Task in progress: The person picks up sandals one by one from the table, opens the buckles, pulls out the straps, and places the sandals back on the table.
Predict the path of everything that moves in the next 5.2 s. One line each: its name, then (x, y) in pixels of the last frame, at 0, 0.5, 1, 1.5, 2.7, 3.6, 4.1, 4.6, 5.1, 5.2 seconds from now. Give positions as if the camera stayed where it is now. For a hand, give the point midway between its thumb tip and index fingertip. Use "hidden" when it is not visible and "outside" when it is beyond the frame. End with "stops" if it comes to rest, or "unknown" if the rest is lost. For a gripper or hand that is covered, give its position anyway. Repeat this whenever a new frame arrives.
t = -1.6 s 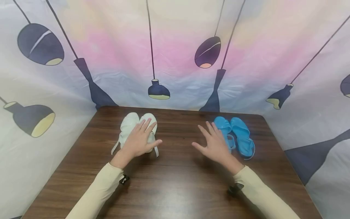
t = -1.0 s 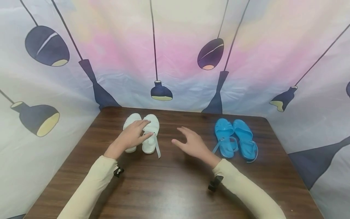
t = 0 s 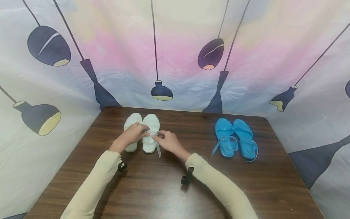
white sandal: (150, 134) (150, 134) (151, 134) (155, 134) (185, 146) (185, 150) stops
left hand: (145, 133) (145, 133) (147, 132) (150, 130) (179, 143) (180, 150) (182, 151) (191, 153) (188, 157) (188, 158)
right hand: (150, 134) (150, 136) (152, 136) (156, 136) (187, 147) (187, 156) (188, 155) (190, 159) stops

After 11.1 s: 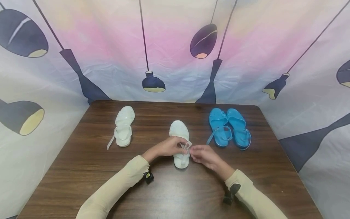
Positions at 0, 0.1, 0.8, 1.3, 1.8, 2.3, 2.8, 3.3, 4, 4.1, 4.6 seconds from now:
left hand: (184, 151) (184, 151) (184, 150) (185, 151) (184, 151) (185, 151) (185, 153) (185, 151) (184, 147) (183, 146) (181, 144)
right hand: (184, 152) (184, 151) (185, 151) (186, 151) (185, 149) (185, 149) (184, 146) (190, 146) (191, 149) (189, 148) (181, 148)

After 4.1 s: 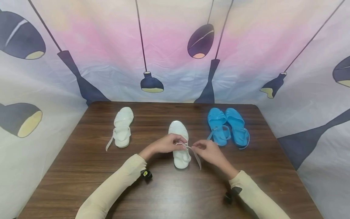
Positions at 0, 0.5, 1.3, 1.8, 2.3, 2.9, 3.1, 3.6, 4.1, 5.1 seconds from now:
left hand: (181, 146) (179, 144) (179, 147) (177, 144) (180, 146) (177, 144) (179, 145) (181, 147) (175, 142) (179, 145)
right hand: (188, 148) (180, 148) (180, 148) stops

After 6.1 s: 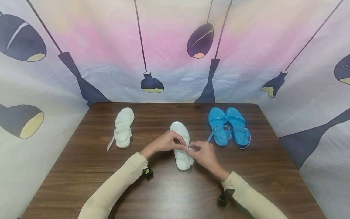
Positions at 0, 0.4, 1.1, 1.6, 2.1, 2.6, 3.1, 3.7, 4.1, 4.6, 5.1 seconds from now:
left hand: (182, 149) (179, 148) (182, 149) (179, 148) (175, 147) (173, 136) (183, 136) (170, 140) (174, 151) (174, 154) (172, 151)

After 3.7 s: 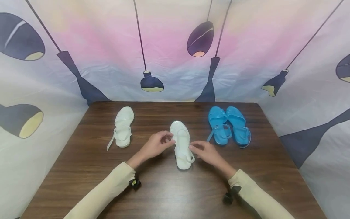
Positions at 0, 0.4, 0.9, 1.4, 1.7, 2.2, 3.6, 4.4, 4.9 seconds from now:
white sandal: (182, 145) (181, 145) (182, 146) (179, 142) (175, 137) (165, 127) (143, 125) stops
left hand: (170, 139) (174, 150) (174, 154) (171, 150) (167, 145) (156, 134) (111, 126) (112, 129) (110, 130)
right hand: (185, 146) (183, 148) (182, 149) (180, 146) (177, 140) (168, 131) (144, 126) (140, 127) (144, 125)

